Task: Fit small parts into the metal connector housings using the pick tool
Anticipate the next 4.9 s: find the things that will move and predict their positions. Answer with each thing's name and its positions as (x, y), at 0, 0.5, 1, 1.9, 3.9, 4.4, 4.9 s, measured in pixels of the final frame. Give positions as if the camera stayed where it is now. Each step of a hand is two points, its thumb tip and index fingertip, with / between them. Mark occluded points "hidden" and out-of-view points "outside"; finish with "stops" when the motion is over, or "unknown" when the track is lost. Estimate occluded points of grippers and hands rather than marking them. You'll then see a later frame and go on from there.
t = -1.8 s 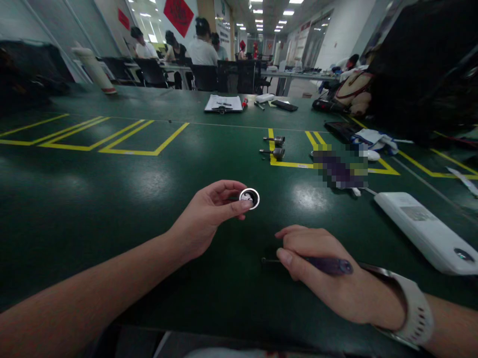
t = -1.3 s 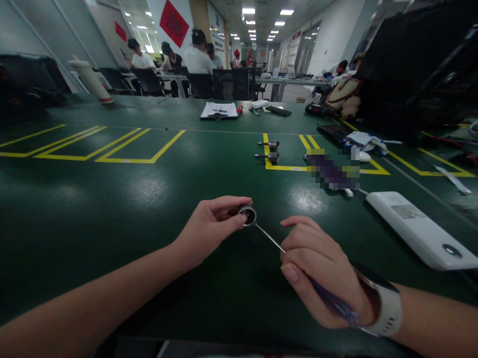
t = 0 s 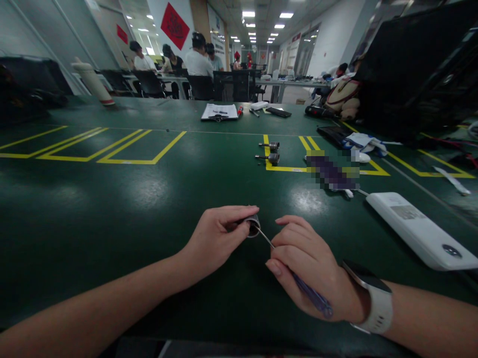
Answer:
purple-handled pick tool: (297, 278) (291, 278) (290, 275) (298, 262) (261, 159) (257, 175) (248, 214)
metal connector housing: (252, 227) (251, 226) (249, 225) (237, 208) (184, 155) stops
metal connector housing: (272, 158) (272, 158) (272, 158) (272, 158) hidden (246, 179) (233, 214)
left hand: (252, 225)/(263, 210) (250, 223)/(262, 209) (249, 224)/(261, 213) (239, 205)/(246, 195) unknown
right hand: (272, 265)/(272, 272) (268, 263)/(269, 271) (268, 263)/(268, 270) (276, 256)/(270, 262) (254, 162)/(256, 157) (250, 182)/(248, 176) (240, 219)/(237, 212)

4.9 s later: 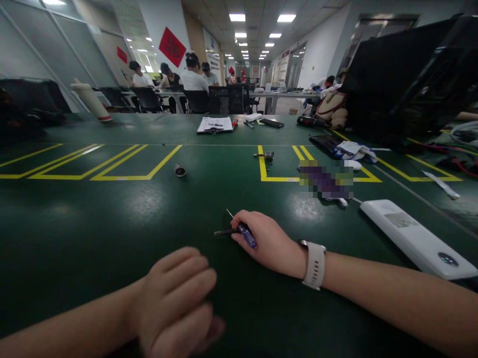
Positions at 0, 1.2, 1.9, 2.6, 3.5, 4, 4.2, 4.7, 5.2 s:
purple-handled pick tool: (243, 231) (277, 183) (259, 180) (246, 236) (286, 221) (287, 240) (293, 256) (276, 275) (273, 282)
metal connector housing: (228, 233) (219, 207) (212, 205) (204, 202) (227, 221) (230, 226) (231, 228) (233, 234) (232, 236)
small metal ring: hidden hidden hidden hidden (252, 239) (253, 235) (246, 227) hidden hidden
right hand: (235, 237)/(232, 230) (266, 182)/(262, 182) (253, 180)/(250, 178) (242, 244)/(234, 245) (273, 215)/(273, 233) (268, 237)/(269, 252) (270, 252)/(264, 260) (255, 272)/(247, 270) (253, 274)/(244, 275)

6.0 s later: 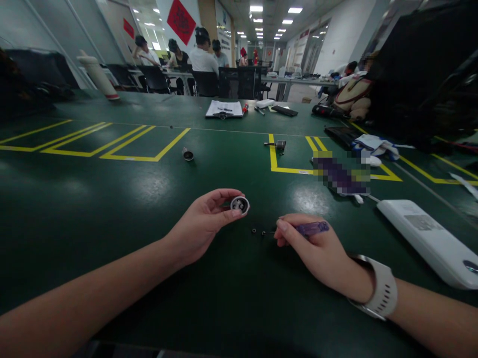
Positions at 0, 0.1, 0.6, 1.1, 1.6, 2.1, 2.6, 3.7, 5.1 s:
purple-handled pick tool: (301, 230) (299, 232) (309, 260) (290, 264) (276, 282) (278, 278) (299, 216) (302, 261) (291, 194)
metal connector housing: (240, 206) (239, 207) (247, 216) (247, 220) (246, 219) (245, 220) (236, 195) (247, 212) (231, 177)
small metal ring: (263, 234) (261, 228) (252, 217) hidden hidden hidden hidden hidden hidden
small metal ring: (254, 231) (254, 231) (254, 231) (254, 231) (254, 231) (254, 231) (254, 231) (250, 212) hidden
left hand: (245, 212)/(241, 196) (244, 211)/(242, 196) (251, 220)/(249, 205) (255, 223)/(253, 209) (254, 220)/(254, 205) (252, 218)/(254, 204) (241, 203)/(236, 186) (252, 218)/(248, 199) (244, 187)/(239, 172)
right hand: (277, 222)/(277, 241) (277, 225)/(276, 241) (282, 251)/(270, 250) (267, 252)/(257, 248) (258, 261)/(255, 261) (260, 260)/(251, 256) (282, 210)/(277, 229) (276, 253)/(266, 252) (269, 194)/(268, 195)

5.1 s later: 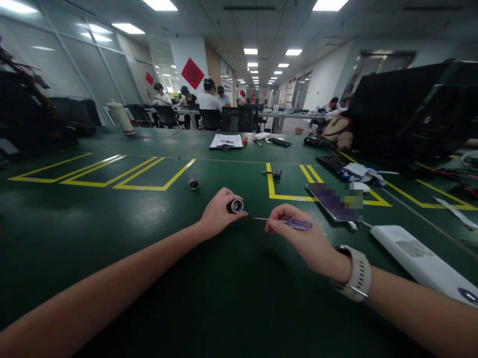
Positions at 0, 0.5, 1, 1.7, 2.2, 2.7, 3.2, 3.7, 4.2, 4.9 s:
purple-handled pick tool: (288, 223) (269, 212) (270, 213) (266, 212) (267, 216) (264, 213) (263, 212) (267, 214) (270, 216) (268, 219)
metal connector housing: (235, 206) (236, 201) (238, 208) (237, 208) (240, 210) (236, 207) (237, 211) stops
left hand: (247, 215)/(242, 201) (248, 206)/(242, 205) (247, 210)/(241, 211) (246, 209)/(241, 211) (245, 208)/(241, 211) (248, 210)/(240, 211) (248, 217)/(242, 217) stops
right hand: (269, 223)/(269, 224) (257, 209)/(251, 212) (258, 211)/(250, 212) (260, 210)/(253, 211) (256, 215)/(249, 215) (260, 211)/(252, 212) (261, 210)/(252, 215) (264, 210)/(257, 218) (266, 209)/(261, 220) (257, 215)/(247, 221)

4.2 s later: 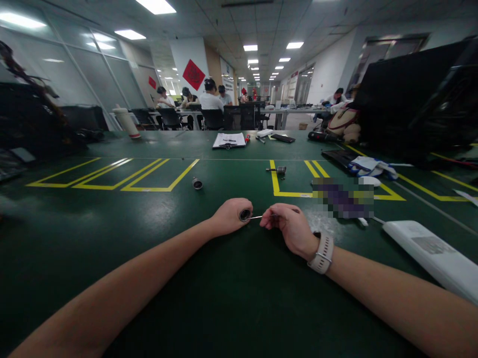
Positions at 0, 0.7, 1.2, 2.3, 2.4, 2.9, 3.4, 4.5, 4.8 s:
right hand: (270, 207)/(265, 218) (261, 214)/(251, 219) (265, 210)/(259, 218) (265, 211)/(258, 219) (264, 211)/(256, 220) (267, 208)/(259, 215) (268, 207)/(261, 216) (263, 211)/(256, 219) (268, 206)/(261, 216)

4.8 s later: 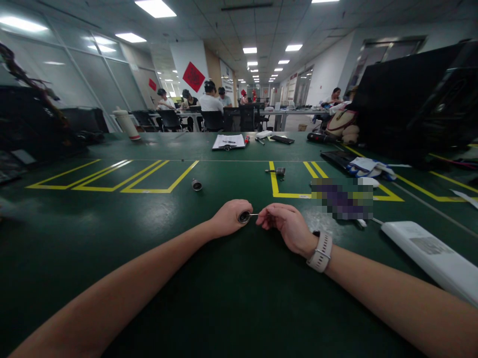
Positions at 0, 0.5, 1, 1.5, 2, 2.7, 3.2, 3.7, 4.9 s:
right hand: (267, 207)/(260, 217) (268, 209)/(264, 218) (270, 207)/(266, 217) (259, 216)/(252, 223) (265, 211)/(258, 220) (264, 212)/(258, 223) (265, 210)/(261, 221) (269, 206)/(263, 217) (272, 209)/(269, 221)

